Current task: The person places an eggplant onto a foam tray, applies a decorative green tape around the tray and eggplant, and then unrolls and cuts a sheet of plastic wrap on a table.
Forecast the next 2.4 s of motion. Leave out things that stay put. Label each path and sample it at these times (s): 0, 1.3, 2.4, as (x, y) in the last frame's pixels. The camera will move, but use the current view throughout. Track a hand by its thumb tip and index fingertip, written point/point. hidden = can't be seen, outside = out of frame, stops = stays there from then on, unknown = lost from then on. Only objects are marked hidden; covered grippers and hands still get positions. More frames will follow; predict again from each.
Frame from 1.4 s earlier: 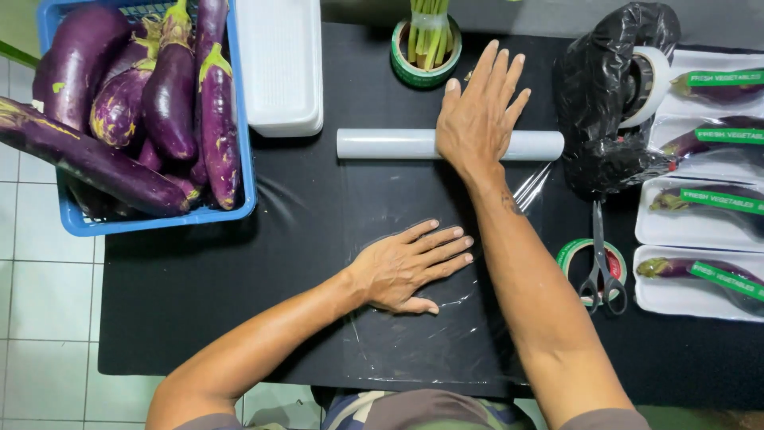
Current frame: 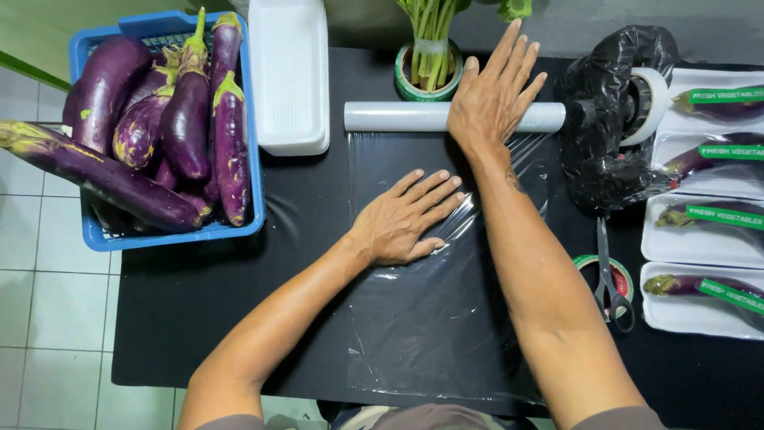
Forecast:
roll of clear plastic wrap: (454, 117) (458, 136) (458, 136)
left hand: (445, 244)/(463, 196) (362, 375)/(348, 325) (363, 423)/(362, 367)
right hand: (475, 60)/(517, 28) (523, 390)/(560, 355) (531, 406)/(566, 367)

